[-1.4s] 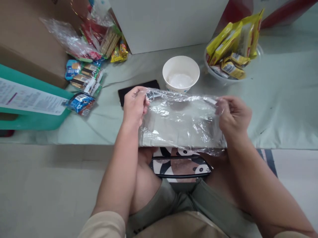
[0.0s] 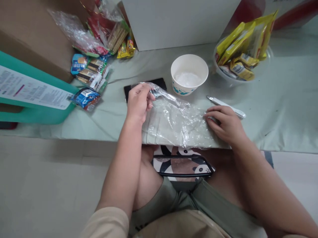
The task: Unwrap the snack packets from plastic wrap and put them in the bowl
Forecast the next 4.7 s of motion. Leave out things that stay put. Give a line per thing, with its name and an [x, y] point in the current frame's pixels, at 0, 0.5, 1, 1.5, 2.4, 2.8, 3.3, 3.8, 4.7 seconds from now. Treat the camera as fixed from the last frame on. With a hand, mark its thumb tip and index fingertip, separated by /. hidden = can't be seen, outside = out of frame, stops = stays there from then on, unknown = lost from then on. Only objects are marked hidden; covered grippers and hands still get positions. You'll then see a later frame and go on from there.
clear plastic wrap sheet: [178, 120] [186, 118] [191, 110] [197, 104] [192, 111] [188, 110] [180, 126] [192, 103] [201, 124]
left hand: [153, 81]/[151, 90] [153, 90]/[150, 91] [155, 85]/[149, 84] [162, 92]/[156, 87] [147, 80]/[155, 93] [160, 99]/[157, 90] [173, 115]/[175, 103] [172, 93]/[184, 92] [180, 103]/[181, 102]
right hand: [207, 119]/[204, 117] [222, 109]/[235, 96] [216, 111]/[232, 97] [230, 100]/[230, 101] [255, 96]/[237, 105] [223, 109]/[230, 100] [203, 122]/[199, 107] [202, 107]/[206, 108] [212, 105]/[218, 109]

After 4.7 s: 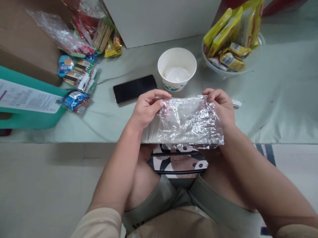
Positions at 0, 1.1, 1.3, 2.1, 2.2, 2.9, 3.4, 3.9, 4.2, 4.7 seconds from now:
clear plastic wrap sheet: [191, 121] [181, 106] [184, 105] [183, 106] [184, 106] [180, 112] [185, 109] [179, 64] [177, 70] [177, 70]
left hand: [168, 100]/[169, 99] [176, 110]/[178, 101] [175, 109]/[174, 101] [165, 102]/[162, 98] [178, 108]/[175, 103] [178, 106]/[172, 108] [185, 117]/[182, 102] [165, 95]/[161, 95] [165, 93]/[159, 94] [162, 92]/[156, 93]
right hand: [201, 101]/[209, 104] [185, 111]/[188, 110] [190, 105]/[191, 104] [190, 109]/[196, 109] [187, 110]/[194, 110] [183, 110]/[191, 100] [188, 110]/[194, 110] [193, 61]/[192, 45] [178, 50]/[171, 52] unknown

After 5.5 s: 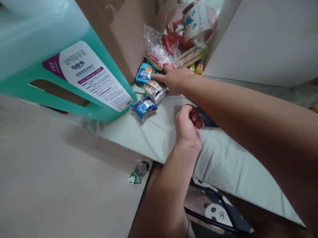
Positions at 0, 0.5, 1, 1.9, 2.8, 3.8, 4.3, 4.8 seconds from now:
clear plastic wrap sheet: [173, 85] [179, 90] [286, 127] [266, 151] [261, 150] [294, 173] [281, 168] [276, 160]
green cracker packets: [173, 85] [179, 90] [286, 127] [266, 150] [260, 149] [299, 168] [274, 157] [271, 156]
white utility knife: hidden hidden hidden [304, 167] [287, 168] outside stops
left hand: [194, 107]/[191, 114] [196, 106]/[195, 115] [277, 126]/[262, 123] [270, 158]/[256, 140] [248, 151]/[249, 144] [293, 166]/[294, 174] [266, 160]/[267, 158] [246, 138]/[250, 138]
right hand: [168, 91]/[154, 78] [187, 96]/[174, 85] [273, 152]/[291, 123] [302, 172]/[288, 167] [290, 172]/[272, 171] [291, 177]/[282, 178] [293, 180]/[298, 185] [301, 180]/[304, 182]

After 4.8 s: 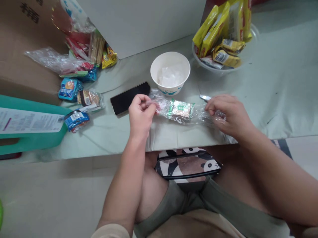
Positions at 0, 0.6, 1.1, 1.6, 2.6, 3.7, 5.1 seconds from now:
clear plastic wrap sheet: [184, 111] [174, 111] [181, 110] [176, 107] [170, 117] [173, 130] [182, 121]
green cracker packets: [180, 110] [179, 110] [180, 111] [175, 115] [177, 120] [178, 125] [235, 43]
left hand: [158, 105]/[156, 104] [157, 105]/[154, 100] [165, 112]/[159, 105] [148, 98]/[151, 107] [146, 101]/[142, 96] [157, 115]/[158, 118] [162, 109]/[151, 110]
right hand: [213, 116]/[211, 117] [194, 124]/[190, 114] [211, 97]/[203, 92] [186, 118]/[174, 106] [186, 142]/[179, 135] [179, 130]/[172, 114] [223, 68]/[242, 21]

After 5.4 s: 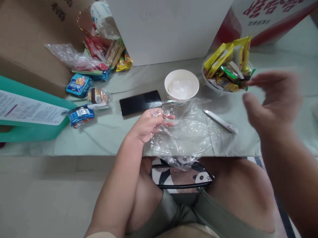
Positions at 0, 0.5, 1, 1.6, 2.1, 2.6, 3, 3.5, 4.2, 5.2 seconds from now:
clear plastic wrap sheet: [185, 134] [178, 136] [188, 135] [187, 130] [191, 129] [184, 128] [184, 127] [171, 118] [181, 114] [195, 114]
left hand: [170, 122]/[159, 118] [159, 126]/[148, 121] [158, 113]/[150, 118] [165, 118]/[157, 120] [159, 117]/[155, 118] [146, 103]/[147, 103] [157, 110]/[155, 112] [140, 92]/[140, 96] [145, 95]/[141, 97] [156, 103]/[149, 104]
right hand: [234, 100]/[245, 79] [203, 106]/[207, 108] [219, 103]/[227, 102] [225, 103]/[231, 101] [236, 100]/[241, 100] [232, 100]/[239, 101] [238, 98]/[244, 101] [204, 114]/[214, 99] [208, 117]/[223, 98] [232, 101]/[240, 102]

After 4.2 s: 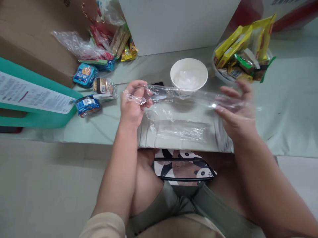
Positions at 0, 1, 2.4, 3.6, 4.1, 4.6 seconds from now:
clear plastic wrap sheet: [186, 106] [202, 106] [193, 110] [195, 113] [196, 113] [192, 112]
left hand: [150, 83]/[145, 86] [161, 93]/[154, 94] [143, 89]/[146, 90] [183, 108]/[178, 101] [183, 101]/[178, 106] [177, 106]/[173, 104]
right hand: [216, 110]/[235, 89] [244, 92]/[253, 94] [230, 101]/[240, 100] [200, 103]/[207, 108] [204, 107]/[210, 110] [198, 111]/[205, 114]

